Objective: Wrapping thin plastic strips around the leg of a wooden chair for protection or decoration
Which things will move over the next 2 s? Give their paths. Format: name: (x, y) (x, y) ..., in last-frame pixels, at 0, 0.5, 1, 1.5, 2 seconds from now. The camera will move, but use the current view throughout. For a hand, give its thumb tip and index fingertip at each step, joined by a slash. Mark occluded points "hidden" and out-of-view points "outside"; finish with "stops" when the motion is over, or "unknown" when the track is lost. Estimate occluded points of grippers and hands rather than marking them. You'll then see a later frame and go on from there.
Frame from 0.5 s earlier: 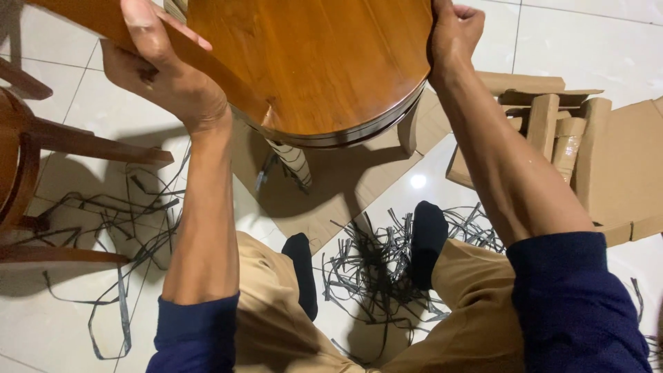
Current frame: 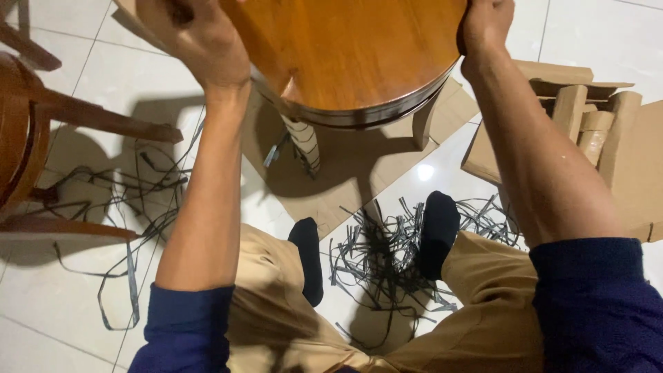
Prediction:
left hand: outside (279, 51)/(251, 40) (276, 57)/(264, 61) (275, 51)/(263, 65) (269, 48)/(251, 40)
right hand: outside/(469, 7) outside outside/(475, 3) (476, 2)/(465, 24) (468, 24)/(448, 44)

